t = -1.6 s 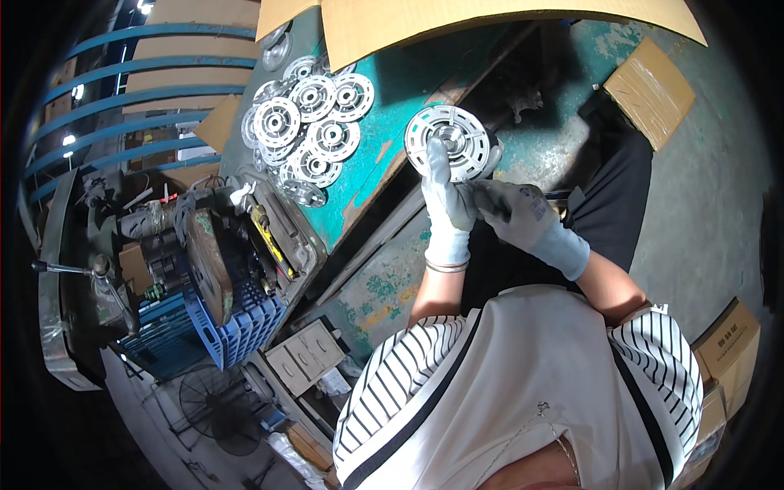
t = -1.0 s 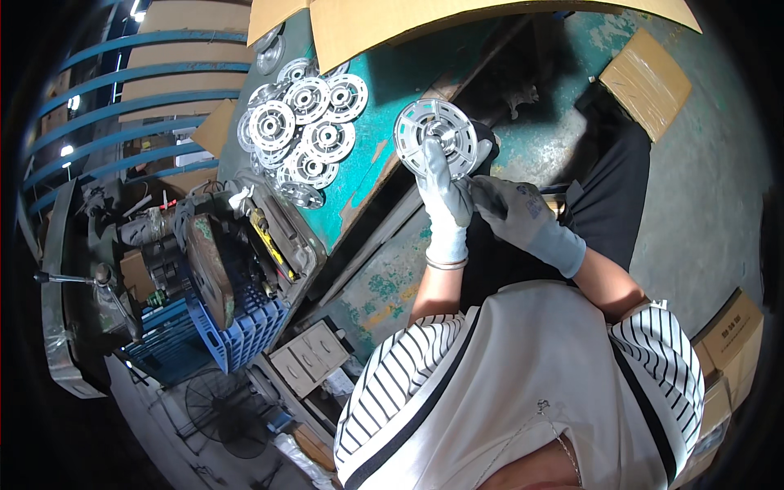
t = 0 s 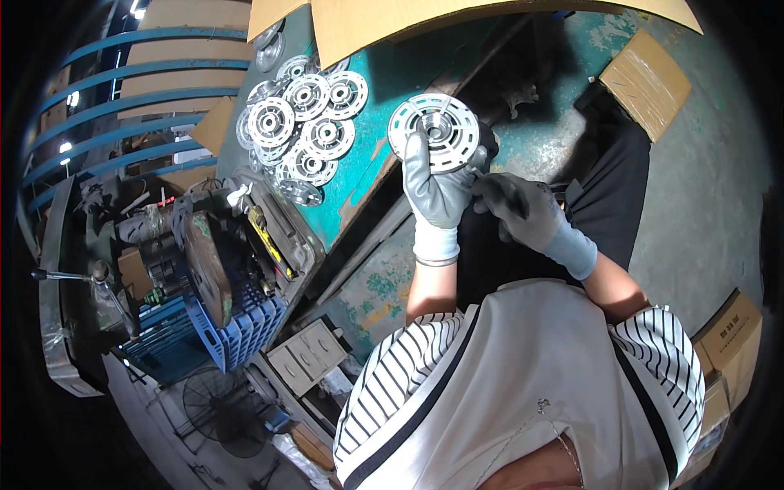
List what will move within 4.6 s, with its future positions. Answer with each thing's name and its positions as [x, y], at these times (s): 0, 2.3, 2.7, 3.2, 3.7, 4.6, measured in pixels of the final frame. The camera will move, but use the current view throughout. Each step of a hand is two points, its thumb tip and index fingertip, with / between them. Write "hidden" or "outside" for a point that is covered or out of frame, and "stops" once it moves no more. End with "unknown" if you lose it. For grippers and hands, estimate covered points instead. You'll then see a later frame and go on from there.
slotted silver metal disc: [434, 132] [317, 65] stops
slotted silver metal disc: hidden hidden hidden outside outside [413, 128]
thin metal deburring tool: [492, 186] [518, 174] [518, 171] [524, 159] [533, 155] [515, 170]
left hand: [438, 145]/[437, 119] [376, 102]/[342, 80] [283, 66]/[239, 46] outside outside [356, 140]/[404, 94]
right hand: [490, 201]/[484, 183] [513, 178]/[506, 173] [511, 176]/[506, 169] [522, 166]/[516, 153] [536, 161]/[531, 152] [518, 184]/[510, 162]

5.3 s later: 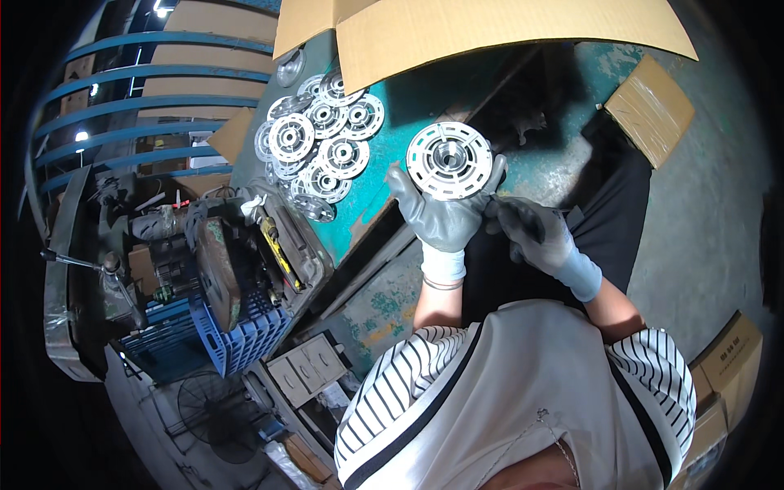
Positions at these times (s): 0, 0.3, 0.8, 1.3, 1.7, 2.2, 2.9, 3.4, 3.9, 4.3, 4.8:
slotted silver metal disc: [450, 160] [450, 157] [440, 164] [440, 167] [438, 168] [440, 167] [437, 177] [469, 195] [435, 157] [446, 146] [456, 143]
thin metal deburring tool: [508, 211] [507, 208] [506, 209] [516, 197] [522, 192] [516, 195] [498, 209] [521, 157] [519, 171] [501, 194] [503, 193]
left hand: [389, 174]/[443, 134] [416, 181]/[436, 141] [379, 187]/[418, 145] [381, 185]/[429, 147] [392, 187]/[440, 144] [378, 180]/[429, 140] [375, 185]/[410, 148] [388, 175]/[441, 140] [467, 159]/[445, 134] [461, 153]/[466, 135] [448, 146]/[466, 132]
right hand: [502, 215]/[495, 207] [503, 216]/[495, 207] [501, 219]/[494, 203] [509, 201]/[499, 193] [513, 190]/[502, 183] [508, 199]/[497, 191] [503, 217]/[493, 196] [500, 164]/[497, 147] [511, 172]/[500, 167] [501, 202]/[494, 185] [502, 205]/[499, 187]

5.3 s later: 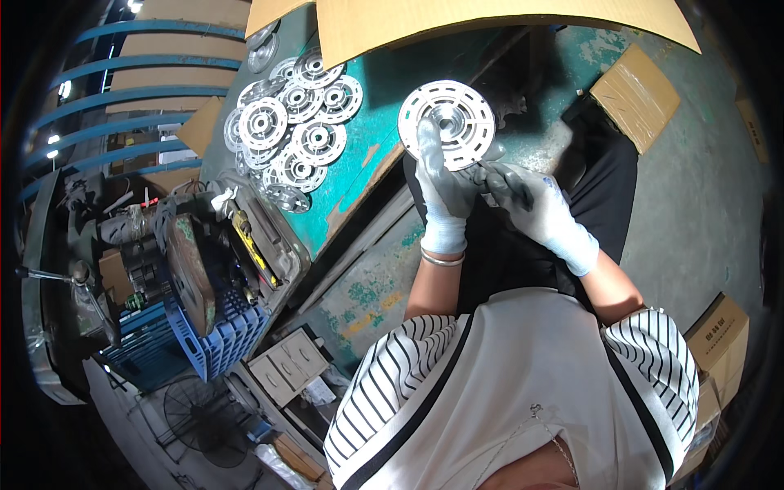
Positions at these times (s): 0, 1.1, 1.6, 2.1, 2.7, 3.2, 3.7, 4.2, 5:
slotted silver metal disc: [446, 125] [449, 124] [467, 130] [408, 122] [273, 86] [276, 78] stops
slotted silver metal disc: hidden hidden hidden hidden outside outside outside [510, 118] [509, 131]
thin metal deburring tool: [495, 179] [527, 164] [545, 145] [547, 148] outside [590, 22] [601, 65] [582, 139] [588, 156]
left hand: [425, 127]/[462, 118] [450, 160]/[448, 127] [481, 158]/[452, 121] [425, 139]/[408, 117] [291, 97]/[267, 69] [333, 79]/[278, 57] [384, 115]/[421, 69] [425, 123]/[505, 94] [428, 134]/[505, 113]
right hand: [497, 193]/[488, 172] [522, 173]/[510, 137] [537, 137]/[527, 118] [538, 139]/[529, 117] outside outside [592, 4]/outside [569, 129]/[551, 117] [588, 129]/[567, 126]

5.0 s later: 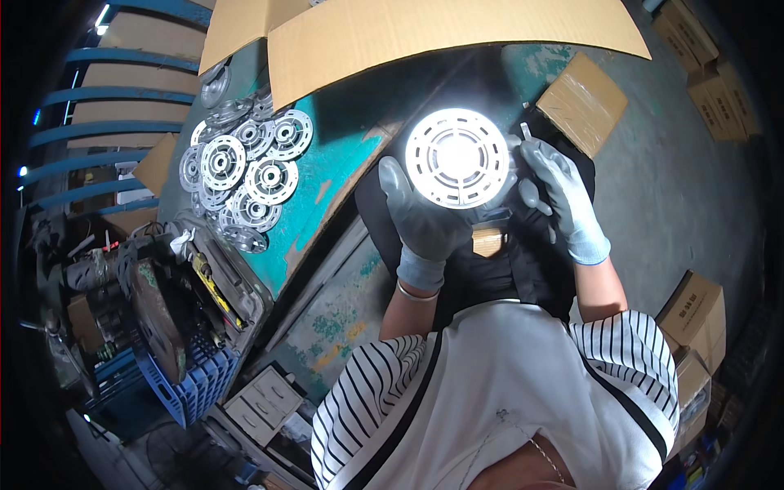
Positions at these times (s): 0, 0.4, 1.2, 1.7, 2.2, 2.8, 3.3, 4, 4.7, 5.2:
slotted silver metal disc: [457, 158] [446, 158] [429, 156] [430, 159] [440, 162] [440, 158] [443, 159] [438, 157] [436, 155] [447, 183]
thin metal deburring tool: [538, 174] [545, 181] [484, 215] [475, 214] [477, 217] [481, 213] [478, 213] [476, 217] [484, 216] [500, 159]
left hand: [377, 168]/[453, 140] [369, 171]/[437, 135] [445, 173]/[439, 146] [445, 172]/[448, 152] [437, 166]/[460, 158] [445, 167]/[467, 171] [440, 168]/[463, 168] [444, 184]/[451, 167] [432, 198]/[415, 169] [423, 195]/[435, 170]
right hand: [536, 148]/[514, 146] [548, 153]/[524, 150] [482, 216]/[469, 212] [471, 222]/[465, 209] [473, 231]/[474, 223] [478, 222]/[474, 202] [474, 223]/[475, 211] [471, 225]/[478, 222] [476, 218]/[468, 202] [489, 171]/[482, 141]

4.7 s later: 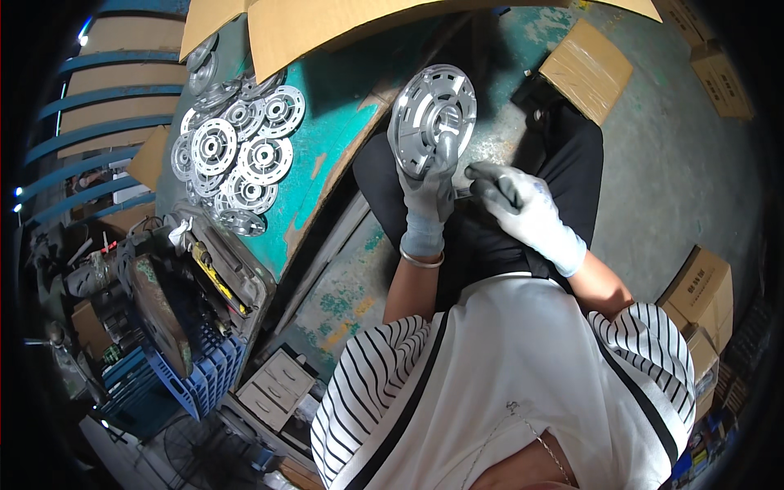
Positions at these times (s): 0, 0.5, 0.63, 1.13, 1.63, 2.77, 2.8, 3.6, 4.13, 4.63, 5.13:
slotted silver metal disc: [435, 121] [448, 150] [429, 134] [425, 119] [422, 118] [421, 128] [426, 128] [426, 118] stops
thin metal deburring tool: [490, 184] [505, 122] [531, 115] [475, 176] [478, 175] [498, 174] [499, 174] [481, 177] [483, 176] [480, 180] [485, 175]
left hand: [433, 167]/[413, 137] [423, 163]/[435, 137] [411, 146]/[431, 121] [433, 138]/[432, 113] [438, 147]/[424, 123] [417, 153]/[411, 116] [413, 155]/[415, 118] [433, 126]/[438, 106] unknown
right hand: [481, 186]/[472, 170] [493, 135]/[484, 103] [520, 106]/[504, 102] [474, 189]/[470, 169] [473, 196]/[468, 165] [478, 155]/[470, 137] [479, 154]/[471, 136] [477, 188]/[473, 175] [475, 191]/[475, 175] [471, 187]/[467, 167] [479, 187]/[476, 165]

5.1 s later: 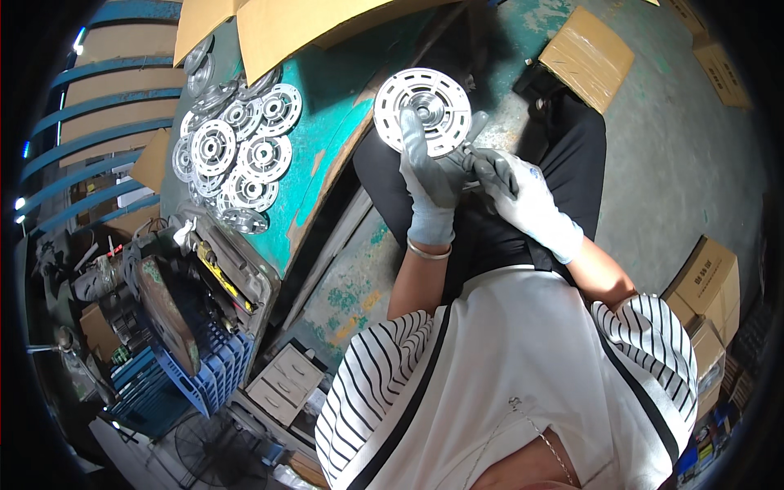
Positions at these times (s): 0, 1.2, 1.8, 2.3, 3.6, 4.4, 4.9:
slotted silver metal disc: [423, 113] [457, 126] [183, 178] [183, 160] stops
slotted silver metal disc: hidden hidden hidden hidden [486, 128] [468, 134] [444, 127]
thin metal deburring tool: [485, 167] [522, 160] [556, 42] hidden [553, 130] [539, 138] [520, 147]
left hand: [406, 120]/[437, 101] [484, 164]/[473, 118] [198, 147]/[162, 157] [312, 119]/[253, 108] [406, 128]/[484, 106] [384, 141]/[465, 110] [459, 165]/[454, 132]
right hand: [479, 179]/[476, 156] [519, 138]/[507, 117] [534, 35]/[514, 14] unknown

